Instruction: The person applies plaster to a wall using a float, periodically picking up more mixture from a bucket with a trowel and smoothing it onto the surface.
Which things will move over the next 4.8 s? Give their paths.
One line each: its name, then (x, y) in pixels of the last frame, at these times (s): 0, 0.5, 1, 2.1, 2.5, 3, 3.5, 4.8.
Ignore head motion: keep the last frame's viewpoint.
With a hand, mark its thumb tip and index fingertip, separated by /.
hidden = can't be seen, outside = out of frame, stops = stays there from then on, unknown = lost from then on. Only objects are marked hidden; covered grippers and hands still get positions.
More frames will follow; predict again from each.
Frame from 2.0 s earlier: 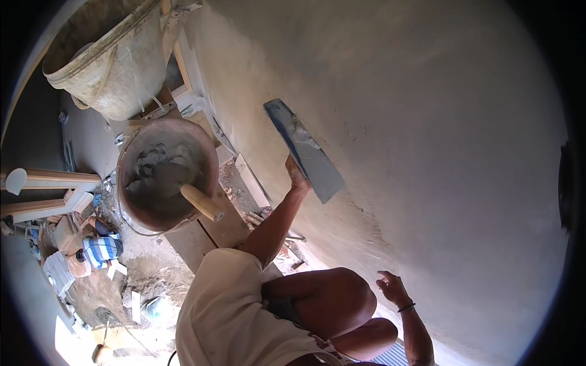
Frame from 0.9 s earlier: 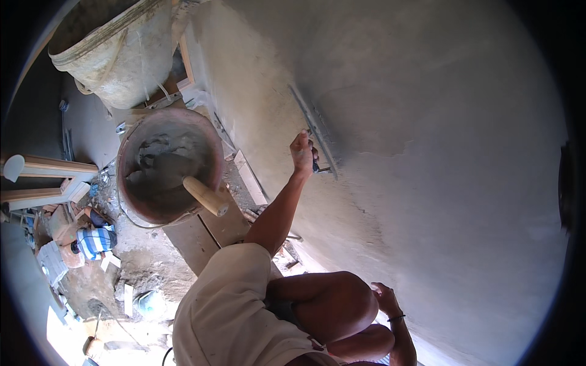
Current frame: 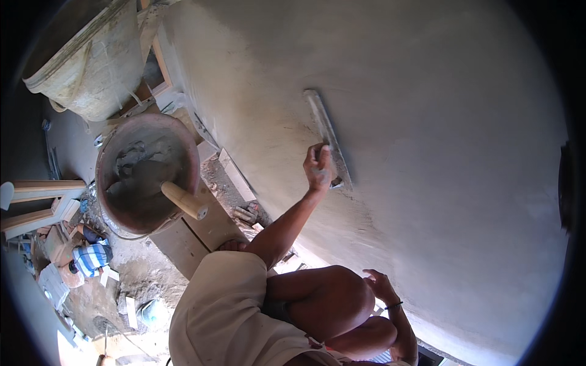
rectangular steel plastering float: (329, 140) (390, 229) (322, 96) (409, 228) (414, 18) (480, 139) outside (519, 159)
left hand: (325, 145)/(323, 146) (380, 238)/(380, 223) (319, 100)/(314, 102) (396, 240)/(397, 222) (402, 29)/(381, 8) (453, 159)/(456, 128) unknown
right hand: (365, 280)/(365, 272) (365, 273)/(365, 265) (364, 270)/(364, 263) (363, 264)/(362, 258) (367, 262)/(366, 256) (367, 253)/(366, 246) (368, 259)/(367, 253) (370, 253)/(369, 246)

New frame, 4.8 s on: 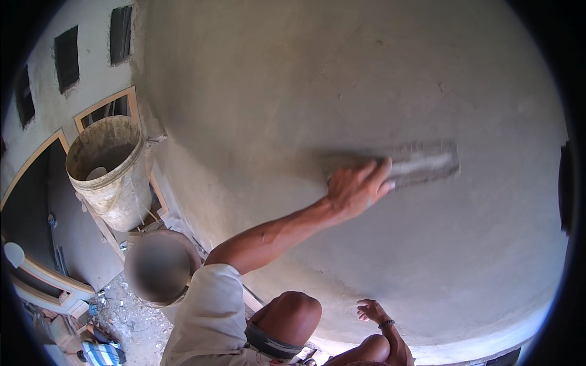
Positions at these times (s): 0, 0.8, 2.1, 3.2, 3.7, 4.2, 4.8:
rectangular steel plastering float: (392, 167) (370, 164) (384, 37) (389, 220) (371, 16) (351, 238) (402, 177)
left hand: (388, 194)/(385, 169) (363, 182)/(358, 159) (379, 46)/(370, 24) (382, 236)/(392, 216) outside (341, 251)/(356, 237) (388, 190)/(404, 171)

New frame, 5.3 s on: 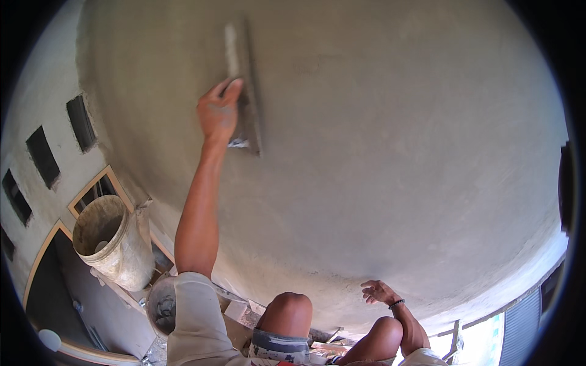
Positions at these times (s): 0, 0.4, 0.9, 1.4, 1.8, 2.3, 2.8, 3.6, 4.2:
rectangular steel plastering float: (242, 87) (361, 187) (336, 114) (223, 148) (347, 112) (222, 156) (368, 63) (391, 69) (243, 79)
left hand: (239, 80)/(230, 85) (359, 204)/(362, 181) (330, 147)/(322, 121) (214, 146)/(217, 151) (339, 141)/(325, 119) (214, 152)/(220, 163) (372, 79)/(349, 64) (391, 89)/(388, 61) (239, 70)/(233, 74)

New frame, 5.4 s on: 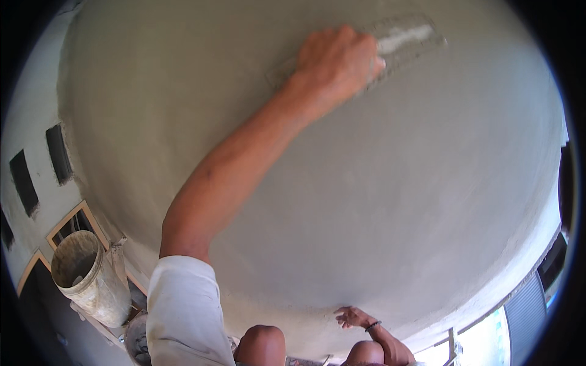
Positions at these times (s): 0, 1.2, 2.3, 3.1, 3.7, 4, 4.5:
rectangular steel plastering float: (362, 55) (247, 177) (187, 256) (234, 307) (297, 296) (219, 284) (207, 180)
left hand: (377, 72)/(361, 54) (244, 188)/(234, 173) (183, 256)/(182, 255) (226, 305)/(231, 306) (299, 301)/(289, 289) (211, 282)/(216, 283) (211, 182)/(203, 181)
right hand: (341, 312)/(334, 314) (341, 345)/(341, 338) (339, 354)/(339, 350) (352, 365)/(350, 359) (346, 356)/(344, 351) (353, 361)/(354, 357) (346, 349)/(347, 346)

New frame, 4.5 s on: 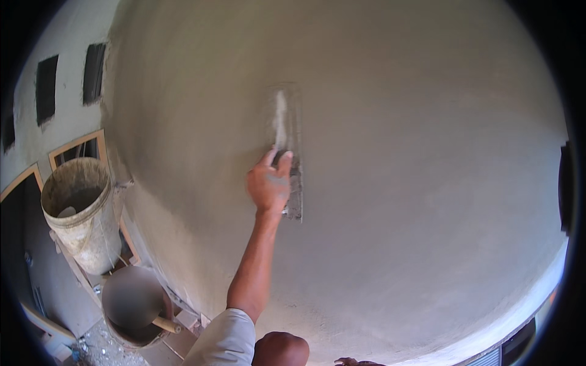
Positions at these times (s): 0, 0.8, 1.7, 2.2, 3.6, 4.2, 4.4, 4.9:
rectangular steel plastering float: (287, 151) (243, 123) (277, 43) (459, 75) (460, 275) (463, 288) (462, 293) (504, 316)
left hand: (294, 154)/(278, 150) (240, 115)/(236, 118) (290, 40)/(270, 37) (474, 79)/(462, 63) (465, 280)/(473, 272) (456, 307)/(460, 303) (466, 296)/(469, 297) (481, 271)/(489, 263)
right hand: (331, 362)/(331, 359) (330, 349)/(329, 345) (333, 349)/(333, 346) (330, 347)/(329, 344) outside (388, 362)/(387, 356) (436, 325)/(433, 316) (490, 329)/(488, 317)

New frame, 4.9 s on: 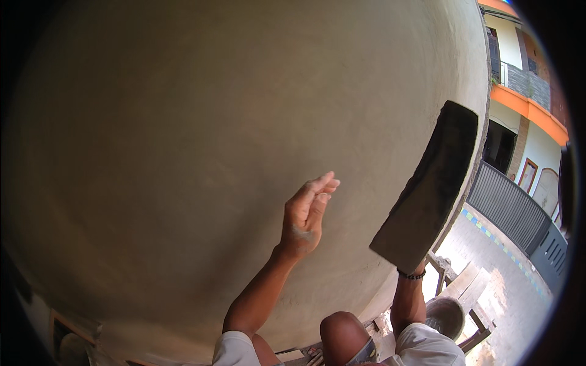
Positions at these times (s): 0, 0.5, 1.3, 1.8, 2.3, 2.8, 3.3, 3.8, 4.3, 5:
rectangular steel plastering float: (430, 188) (370, 47) (301, 115) outside (240, 241) (129, 120) outside (138, 237) (78, 163) (68, 183)
left hand: (328, 194)/(335, 177) (282, 216)/(286, 205) (246, 230)/(250, 217) (181, 253)/(152, 240) (162, 256)/(139, 258) (145, 260)/(128, 263) unknown
right hand: (422, 212)/(409, 203) (381, 37)/(395, 48) (333, 130)/(339, 112) outside (250, 233)/(237, 218) (142, 112)/(143, 93) outside (135, 219)/(122, 204) (73, 159)/(69, 140) (67, 173)/(59, 170)

